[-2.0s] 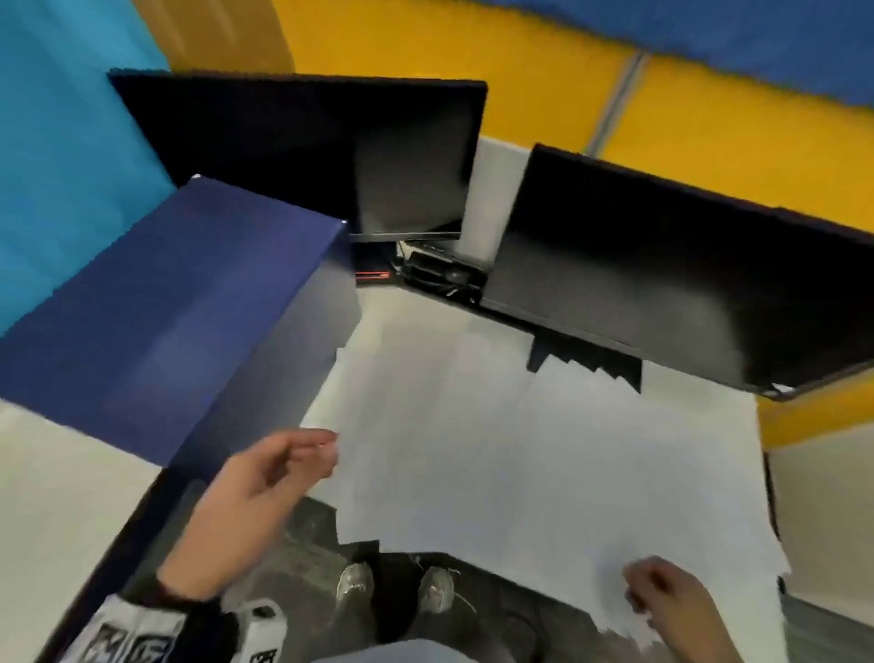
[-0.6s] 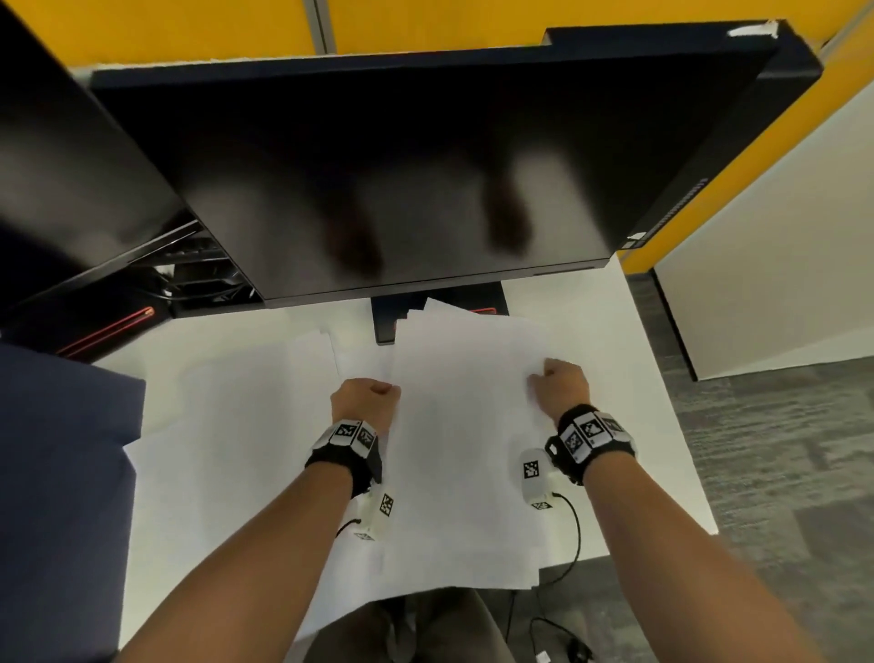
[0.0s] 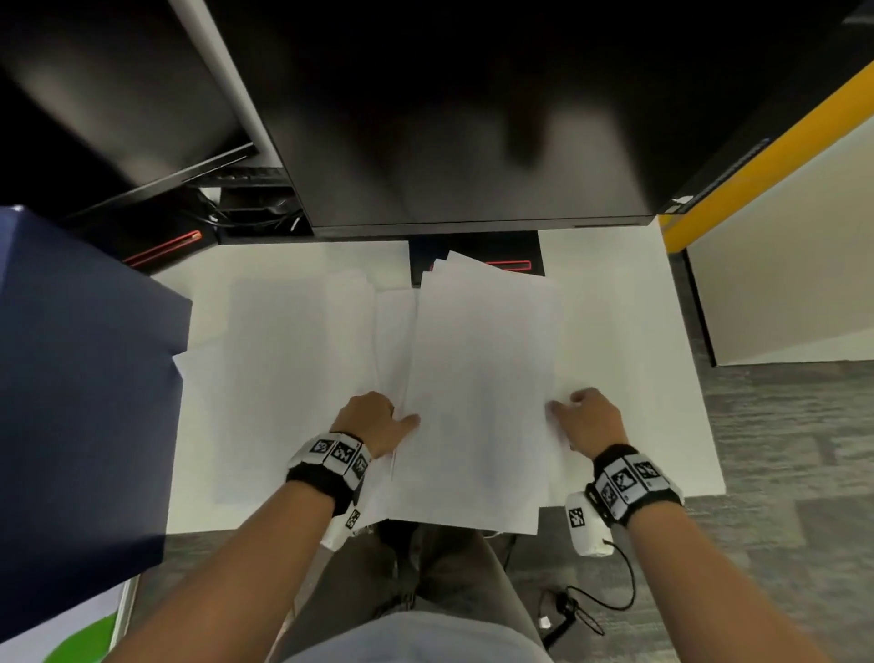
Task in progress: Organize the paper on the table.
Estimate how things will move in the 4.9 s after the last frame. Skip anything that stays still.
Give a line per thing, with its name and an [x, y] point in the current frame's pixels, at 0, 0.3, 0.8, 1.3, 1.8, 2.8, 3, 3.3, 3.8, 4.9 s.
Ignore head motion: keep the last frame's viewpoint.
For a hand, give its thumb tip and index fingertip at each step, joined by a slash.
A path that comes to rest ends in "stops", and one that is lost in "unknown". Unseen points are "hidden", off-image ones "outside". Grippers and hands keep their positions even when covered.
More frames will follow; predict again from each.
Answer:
stack of white paper sheets: [437, 396] [431, 404] [404, 398] [396, 412] [406, 421] [394, 431] [393, 429] [407, 435] [402, 431] [391, 418]
left hand: [419, 416]/[390, 433] [430, 436]/[403, 435] [291, 368]/[220, 369] [328, 412]/[274, 403] [334, 433]/[318, 429] [311, 373]/[316, 387] [318, 415]/[313, 428] [331, 455]/[317, 475] [303, 362]/[294, 384] [345, 361]/[333, 360]
right hand: [547, 405]/[570, 400] [525, 435]/[537, 432] [526, 346]/[554, 341] [492, 379]/[530, 367] [480, 416]/[480, 418] [463, 405]/[477, 389] [498, 430]/[514, 422] [491, 472]/[493, 462] [479, 367]/[490, 350] [471, 339]/[485, 340]

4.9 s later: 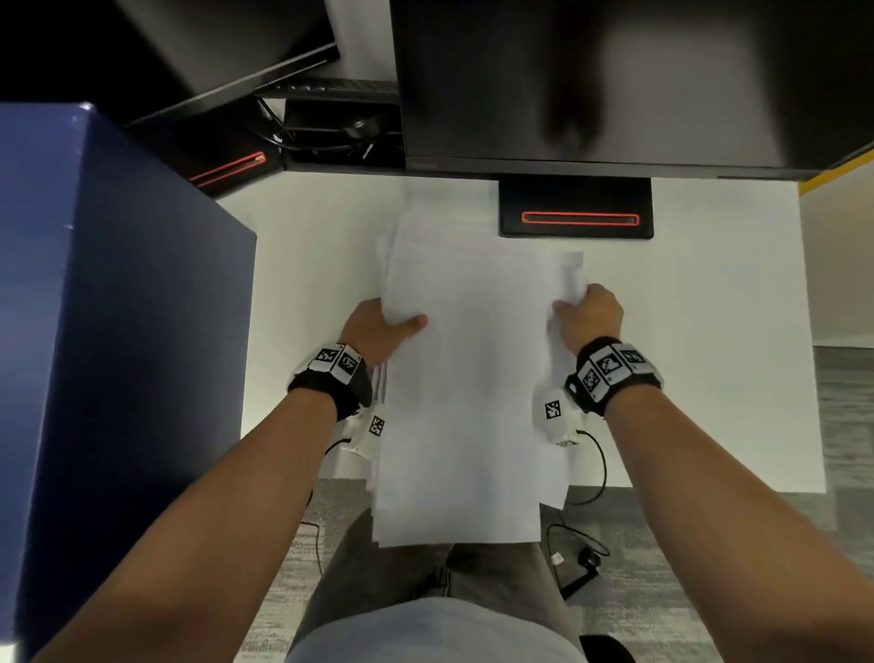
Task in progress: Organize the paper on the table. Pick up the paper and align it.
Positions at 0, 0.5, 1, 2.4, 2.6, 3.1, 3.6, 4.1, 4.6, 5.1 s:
stack of white paper sheets: [468, 380] [470, 376] [473, 381] [478, 402] [474, 398] [469, 385] [469, 396] [533, 284] [583, 205] [592, 220]
left hand: [424, 315]/[408, 312] [415, 277]/[404, 281] [399, 338]/[388, 364] [404, 383]/[402, 397] [408, 361]/[386, 357] [388, 279]/[368, 310] [451, 358]/[432, 346] [444, 336]/[449, 273] [435, 232]/[410, 177] [431, 219]/[426, 162]
right hand: [562, 301]/[575, 303] [575, 300]/[584, 305] [564, 369]/[568, 386] [562, 393]/[565, 394] [551, 373]/[560, 372] [555, 312]/[574, 325] [496, 371]/[520, 351] [588, 368]/[598, 291] [683, 268]/[731, 244] [715, 273]/[736, 183]

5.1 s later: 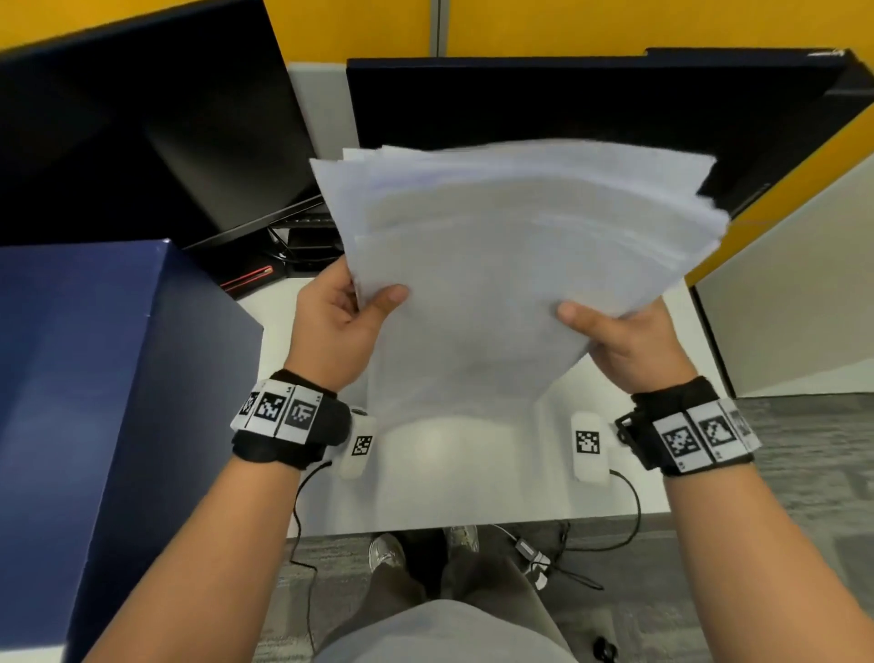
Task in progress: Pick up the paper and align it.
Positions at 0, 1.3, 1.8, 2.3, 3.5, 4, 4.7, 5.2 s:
stack of white paper sheets: [489, 280] [483, 316] [483, 324] [484, 319] [492, 300] [488, 321] [502, 327] [524, 333]
left hand: [395, 289]/[388, 256] [425, 330]/[401, 308] [436, 332]/[414, 306] [403, 266]/[404, 280] [435, 310]/[416, 285] [450, 333]/[421, 308] [482, 313]/[448, 263] [563, 271]/[516, 270]
right hand: [559, 302]/[566, 255] [533, 324]/[550, 296] [529, 336]/[549, 303] [568, 262]/[546, 293] [538, 316]/[548, 298] [529, 332]/[544, 311] [601, 257]/[578, 295] [536, 281]/[543, 277]

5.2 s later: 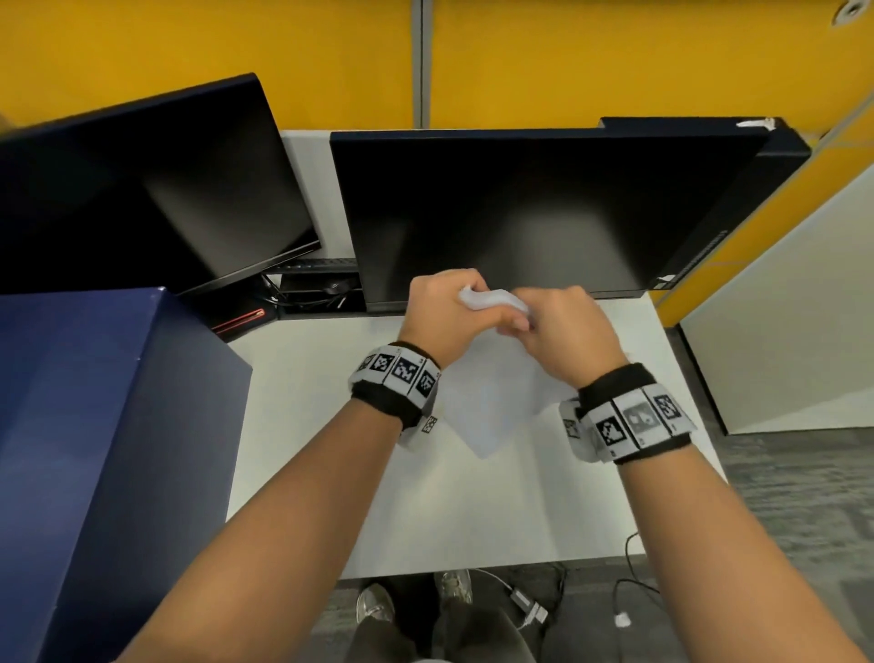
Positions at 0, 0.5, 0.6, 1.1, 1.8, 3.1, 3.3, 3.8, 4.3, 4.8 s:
stack of white paper sheets: [494, 372] [469, 359] [470, 353] [481, 359] [476, 376] [481, 353] [482, 362] [487, 382] [479, 388] [483, 340]
left hand: [527, 315]/[485, 313] [386, 363]/[368, 333] [387, 365]/[372, 337] [406, 369]/[393, 363] [400, 374]/[381, 396] [393, 359]/[389, 346] [396, 380]/[390, 363] [402, 396]/[397, 386] [391, 362]/[390, 353] [411, 326]/[371, 257]
right hand: [505, 323]/[511, 319] [561, 353]/[565, 332] [554, 363]/[561, 341] [550, 374]/[561, 369] [547, 381]/[558, 372] [558, 366]/[568, 358] [558, 378]/[566, 366] [549, 393]/[558, 383] [567, 385]/[582, 381] [520, 361]/[535, 329]

